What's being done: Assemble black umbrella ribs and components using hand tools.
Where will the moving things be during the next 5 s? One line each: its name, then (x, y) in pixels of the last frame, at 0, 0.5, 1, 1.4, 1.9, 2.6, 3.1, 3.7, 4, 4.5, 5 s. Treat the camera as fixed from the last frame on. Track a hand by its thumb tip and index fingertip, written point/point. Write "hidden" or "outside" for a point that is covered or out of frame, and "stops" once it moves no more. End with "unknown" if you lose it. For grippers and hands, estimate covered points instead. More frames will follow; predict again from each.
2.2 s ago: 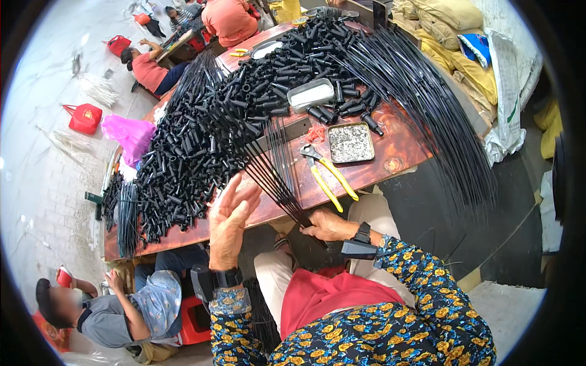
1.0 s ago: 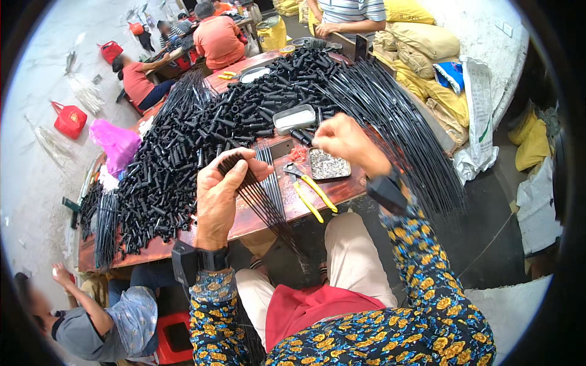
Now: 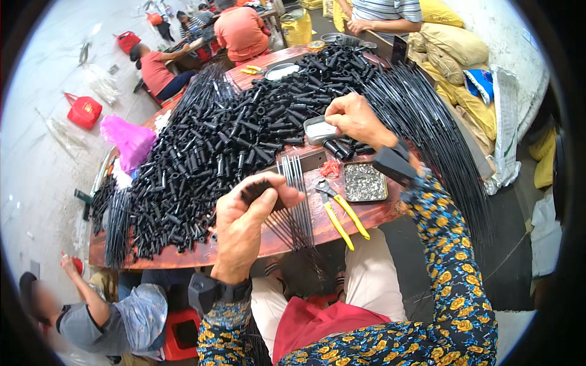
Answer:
bundle of black umbrella ribs: (287, 221) (297, 235) (297, 241) (297, 239) (297, 236) (300, 234) (300, 231) (300, 232) (301, 230) (302, 231) (295, 225)
thin silver wire: (320, 122) (295, 179) (290, 183) (289, 178) (289, 177) (297, 173) (291, 178) (292, 184) (292, 179) (287, 179) (282, 184)
left hand: (272, 191)/(281, 179) (282, 190)/(294, 179) (287, 195)/(298, 184) unknown
right hand: (329, 120)/(327, 120) (333, 184)/(303, 176) (326, 181)/(301, 186) (324, 174)/(297, 180) (324, 173)/(297, 179) (325, 167)/(308, 169) (321, 173)/(294, 170) (327, 182)/(276, 180) (320, 181)/(280, 175) (304, 169)/(270, 137) (313, 247)/(313, 235)

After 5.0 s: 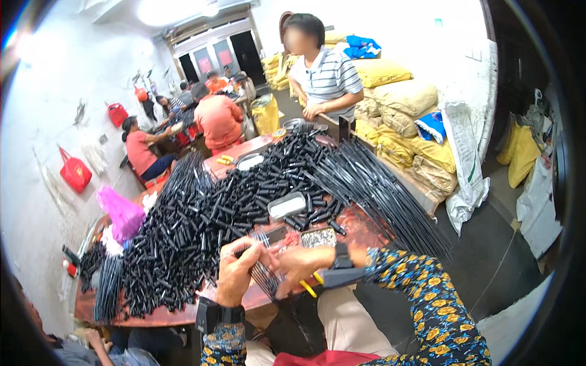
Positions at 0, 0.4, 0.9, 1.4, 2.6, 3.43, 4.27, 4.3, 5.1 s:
bundle of black umbrella ribs: (266, 277) (264, 274) (272, 296) (285, 328) (287, 307) (273, 302) (280, 312) (280, 311) (280, 302)
thin silver wire: (252, 245) (251, 249) (262, 289) (286, 354) (293, 326) (235, 296) (276, 346) (273, 338) (259, 307)
left hand: (258, 245)/(264, 255) (252, 251)/(261, 239) (279, 270)/(267, 245) (283, 271)/(269, 249) stops
right hand: (284, 296)/(285, 288) (254, 288)/(260, 278) (266, 307)/(255, 295) (281, 317)/(282, 313) (292, 226)/(291, 222) (293, 202)/(291, 199) (284, 218)/(275, 218) (283, 224)/(273, 225) (289, 229)/(272, 228)

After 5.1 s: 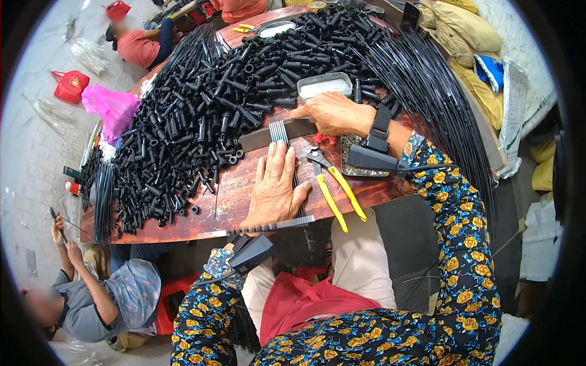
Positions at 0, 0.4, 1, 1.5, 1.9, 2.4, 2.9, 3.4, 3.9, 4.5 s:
bundle of black umbrella ribs: (295, 224) (293, 248) (322, 197) (318, 179) (329, 219) (288, 237) (278, 201) (294, 225) (296, 241) (287, 217)
thin silver wire: (267, 228) (282, 324) (310, 224) (327, 140) (356, 227) (268, 267) (254, 178) (277, 246) (288, 307) (268, 207)
left hand: (305, 185)/(290, 151) (304, 187)/(290, 152) (315, 185)/(301, 150) (310, 176)/(299, 147) (331, 180)/(315, 141) (305, 188)/(289, 155) (302, 181)/(287, 147) (307, 186)/(290, 151) stops
right hand: (320, 123)/(296, 118) (313, 111)/(300, 111) (298, 112)/(302, 114) (342, 72)/(340, 71) (358, 70)/(360, 69) (335, 87)/(334, 85) (319, 107)/(305, 107) (313, 118)/(289, 113) stops

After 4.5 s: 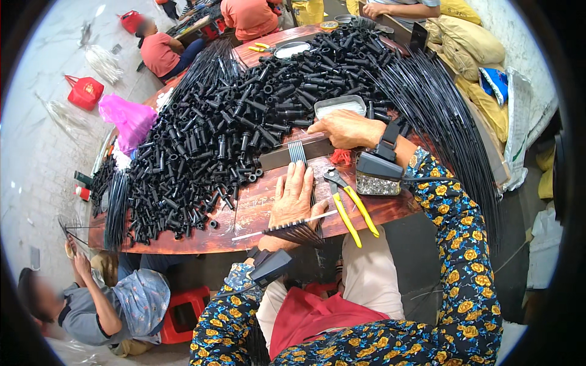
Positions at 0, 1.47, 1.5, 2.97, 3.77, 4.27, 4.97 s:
bundle of black umbrella ribs: (304, 234) (313, 243) (312, 241) (309, 254) (305, 241) (291, 236) (337, 245)
thin silver wire: (286, 225) (298, 257) (297, 249) (293, 288) (289, 239) (272, 234) hidden
thin silver wire: (305, 137) (304, 139) (303, 139) (299, 140) (293, 141) hidden hidden
left hand: (323, 203)/(308, 171) (322, 204)/(309, 171) (322, 204)/(308, 171) (322, 204)/(309, 170) (324, 201)/(314, 170) (318, 203)/(316, 176) (283, 235)/(339, 252)
right hand: (332, 137)/(310, 134) (328, 130)/(308, 129) (330, 130)/(308, 129) (322, 131)/(303, 130) (327, 152)/(310, 136) (293, 266)/(278, 244) (296, 218)/(324, 208)

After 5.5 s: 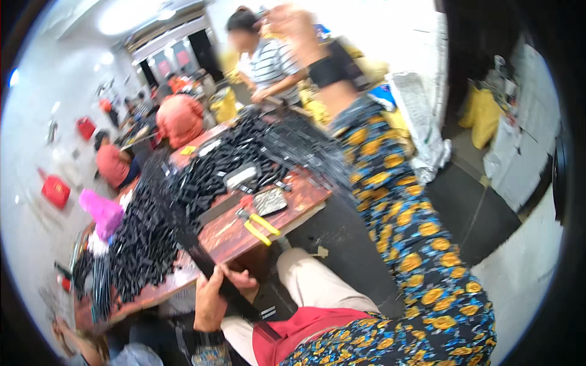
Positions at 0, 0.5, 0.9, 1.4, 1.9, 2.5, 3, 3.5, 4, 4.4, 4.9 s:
bundle of black umbrella ribs: (201, 256) (198, 279) (194, 276) (208, 271) (228, 217) (237, 242) (228, 275) (239, 278) (243, 277) stops
left hand: (222, 264)/(232, 271) (171, 255)/(183, 259) (166, 263)/(176, 261) (191, 268)/(201, 261) (230, 296)/(232, 287) (294, 323)/(296, 316) (301, 323)/(303, 319) (313, 332)/(313, 328) (312, 328)/(316, 322) stops
right hand: (274, 26)/(262, 23) (276, 143)/(259, 129) (231, 301)/(223, 290) (211, 258)/(206, 245) (215, 218)/(220, 222) (232, 276)/(231, 273) (226, 287)/(226, 284) (232, 295)/(233, 289) (233, 304)/(232, 297) (236, 306)/(235, 299) (236, 307)/(236, 301)

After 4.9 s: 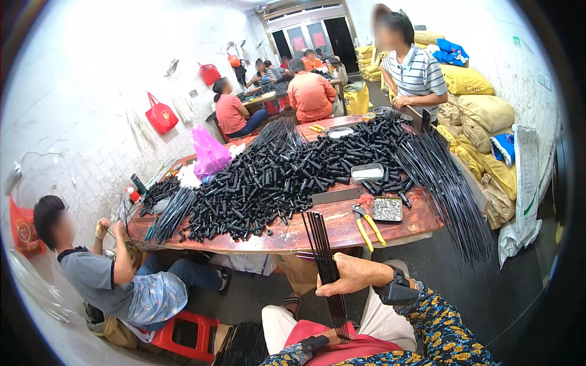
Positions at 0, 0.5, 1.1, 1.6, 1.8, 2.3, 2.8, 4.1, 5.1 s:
bundle of black umbrella ribs: (327, 270) (318, 267) (317, 266) (333, 270) (331, 267) (323, 273) (318, 272) (332, 309) (333, 308)
thin silver wire: (316, 253) (307, 251) (305, 250) (326, 251) (324, 249) (319, 252) hidden (328, 260) (323, 263)
thin silver wire: (314, 258) hidden hidden (324, 255) (322, 253) (320, 256) hidden (325, 265) (325, 267)
left hand: (350, 342)/(357, 338) (336, 337)/(344, 333) (343, 338)/(352, 334) (347, 341)/(351, 338) (346, 343)/(350, 340) (331, 335)/(335, 324) (307, 214)/(309, 193) (295, 280)/(302, 280) (314, 277)/(317, 270)

